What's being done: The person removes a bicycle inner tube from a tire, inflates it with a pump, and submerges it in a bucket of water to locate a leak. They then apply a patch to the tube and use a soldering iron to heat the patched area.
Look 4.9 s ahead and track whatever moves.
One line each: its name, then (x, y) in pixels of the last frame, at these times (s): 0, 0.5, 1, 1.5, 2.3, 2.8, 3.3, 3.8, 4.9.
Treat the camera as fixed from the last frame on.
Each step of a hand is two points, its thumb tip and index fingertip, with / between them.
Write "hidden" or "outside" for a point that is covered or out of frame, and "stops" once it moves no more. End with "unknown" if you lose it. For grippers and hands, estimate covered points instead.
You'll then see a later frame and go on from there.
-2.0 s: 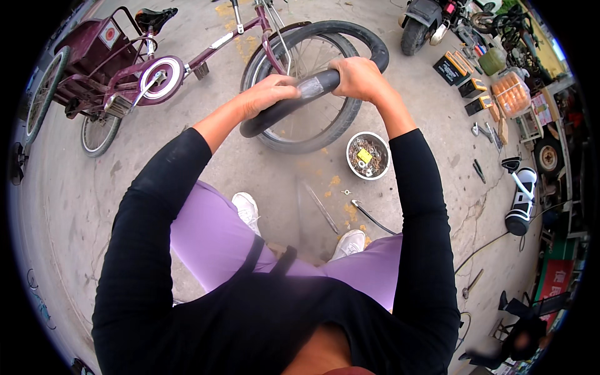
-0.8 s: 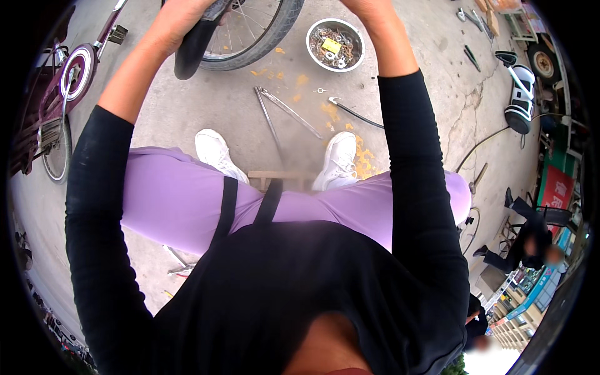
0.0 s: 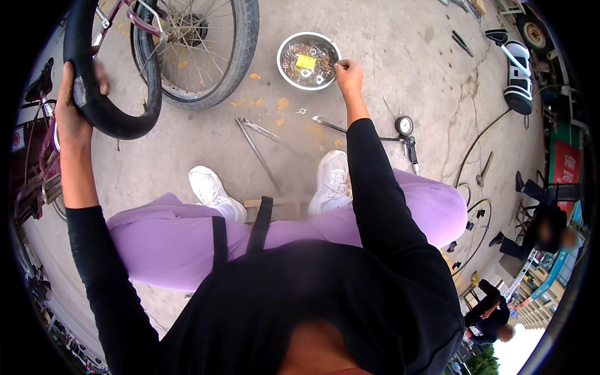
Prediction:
black rubber inner tube: (86, 92) (96, 88) (99, 88) (101, 88) (104, 86) (105, 86) (105, 86) (105, 87) (132, 65)
small yellow box: (306, 63) (306, 63) (310, 60) (314, 57) (322, 60) (327, 61) stops
left hand: (72, 65)/(100, 47) (82, 59)/(112, 44) (87, 57)/(116, 45) (86, 60)/(114, 47) (89, 56)/(119, 46) (91, 57)/(118, 47) (92, 56)/(119, 47) (92, 59)/(118, 49) (123, 34)/(150, 31)
right hand: (337, 65)/(339, 65) (338, 67)/(340, 64) (303, 69)/(302, 60) (316, 58)/(314, 52) (322, 61)/(321, 59) (304, 66)/(301, 60) (313, 60)/(308, 55) (317, 72)/(313, 71) (305, 52)/(308, 51)

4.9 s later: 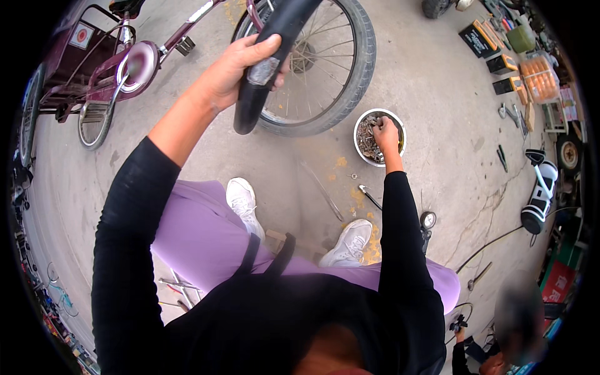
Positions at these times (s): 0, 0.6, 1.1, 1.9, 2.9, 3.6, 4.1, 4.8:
black rubber inner tube: (264, 70) (308, 66) (308, 67) (305, 81) (199, 134) (252, 117) (306, 125) (334, 145)
small metal valve tool: (354, 176) (354, 176) (354, 176) (354, 176) (354, 176) (346, 167) (339, 161) (376, 126)
left hand: (277, 37)/(292, 49) (321, 33)/(329, 50) (319, 35)/(325, 55) (324, 55)/(327, 65) (197, 131)/(206, 118) (242, 124)/(246, 114) (284, 150)/(285, 136) (226, 115)/(228, 110)
right hand: (378, 125)/(380, 125) (316, 92)/(321, 88) (307, 97)/(313, 95) (322, 99)/(341, 83) (347, 191)/(347, 191) (356, 170)/(357, 166) (337, 163)/(338, 159) (368, 131)/(368, 118)

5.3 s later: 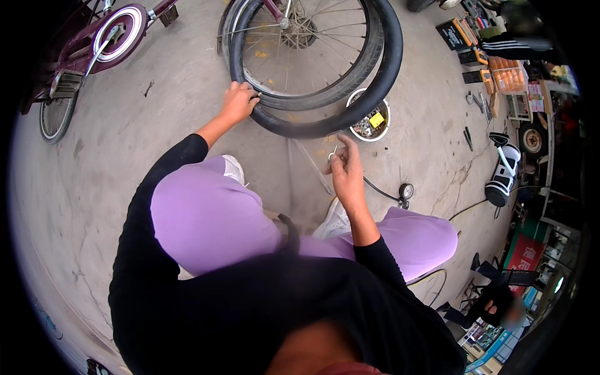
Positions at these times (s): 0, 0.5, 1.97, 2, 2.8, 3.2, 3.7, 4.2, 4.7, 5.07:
black rubber inner tube: (352, 116) (343, 103) (352, 112) (352, 111) (358, 108) (358, 108) (349, 116) (345, 119) (350, 115) (360, 108)
small metal valve tool: (333, 156) hidden (280, 98) (281, 97) (278, 103) (275, 103) (270, 102) (269, 96) (272, 98) (273, 101)
left hand: (256, 100)/(255, 95) (251, 81)/(248, 90) (269, 106)/(271, 103) (269, 106)/(271, 102) (273, 109)/(273, 105) (272, 109)/(274, 105) (268, 110)/(268, 108) (267, 110)/(267, 107) (268, 110)/(269, 108) (272, 112)/(271, 110)
right hand: (331, 157)/(337, 137) (303, 174)/(322, 137) (282, 98)/(284, 91) (282, 96)/(285, 89) (278, 106)/(276, 103) (278, 103)/(275, 99) (270, 96)/(277, 101) (268, 94)/(277, 102) (269, 96)/(276, 101) (276, 103)/(285, 108)

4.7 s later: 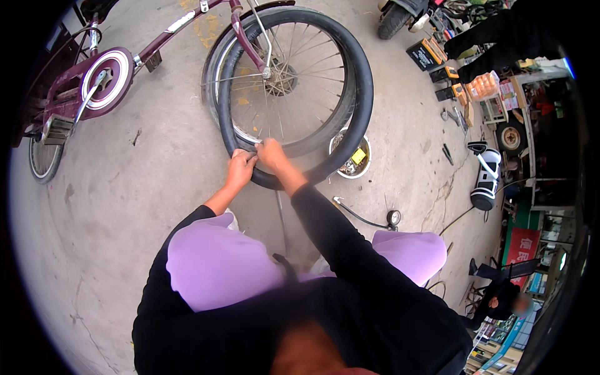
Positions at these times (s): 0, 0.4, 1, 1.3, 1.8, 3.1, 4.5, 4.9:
black rubber inner tube: (336, 161) (350, 152) (360, 142) (361, 138) (364, 133) (370, 110) (339, 172) (339, 170)
small metal valve tool: (258, 146) (260, 149) (263, 153) (265, 155) (267, 152) (267, 154) (256, 158) (254, 154)
right hand: (256, 144)/(262, 148) (262, 150)/(270, 153) (264, 148)/(271, 158) (264, 155)/(268, 152) (263, 149)/(268, 156) (266, 161)/(273, 158) (251, 160)/(259, 169) (253, 155)/(259, 160)

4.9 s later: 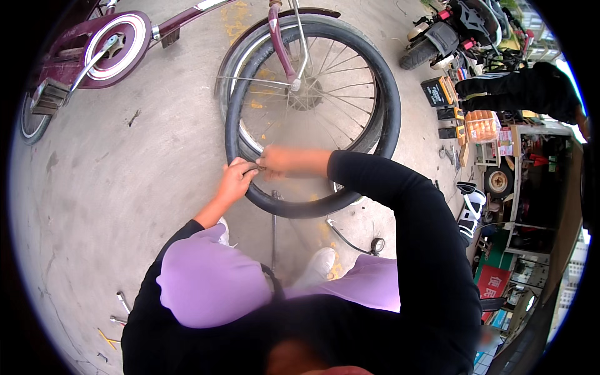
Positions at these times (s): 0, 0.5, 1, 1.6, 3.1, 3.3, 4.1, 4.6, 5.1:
black rubber inner tube: (343, 199) (342, 198) (345, 197) (376, 163) (327, 203) (324, 203) (336, 200) (335, 200) (330, 186)
small metal valve tool: (262, 166) (255, 162) (256, 161) (257, 161) (258, 158) (256, 157) (256, 159) (258, 159) (304, 227)
left hand: (255, 172)/(255, 169) (255, 170)/(255, 167) (256, 169)/(257, 166) (257, 167)/(258, 164) (251, 167)/(251, 164) (250, 166)/(250, 163) (253, 165)/(253, 163) (253, 164)/(254, 161) (250, 159)/(246, 159)
right hand: (260, 167)/(265, 174) (261, 169)/(264, 164) (265, 162)/(268, 160) (261, 158)/(268, 156) (253, 154)/(263, 154) (253, 154)/(262, 154) (255, 154)/(264, 151) (260, 149)/(263, 147) (296, 210)/(292, 207)

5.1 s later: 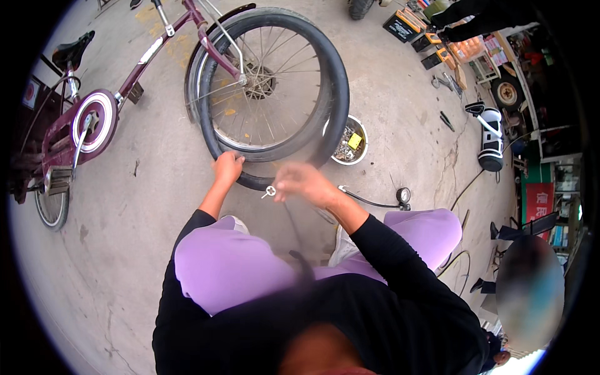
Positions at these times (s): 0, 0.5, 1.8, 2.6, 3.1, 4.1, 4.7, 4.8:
black rubber inner tube: (322, 153) (290, 152) (357, 184) (319, 166) (322, 158) (322, 74) (349, 83) (349, 83)
small metal valve tool: (270, 191) hidden hidden (367, 179) stops
left hand: (242, 160)/(239, 161) (230, 151)/(225, 152) (307, 260)/(294, 239) (207, 158)/(225, 155) (221, 134)/(229, 140) (249, 125)/(257, 141) (312, 206)/(330, 174) (315, 224)/(335, 193)
right hand: (278, 183)/(276, 183) (307, 220)/(301, 220) (365, 171)/(358, 175) (345, 106)/(326, 116) (331, 101)/(329, 108) (342, 39)/(343, 44) (370, 146)/(368, 136) (371, 138)/(369, 130)

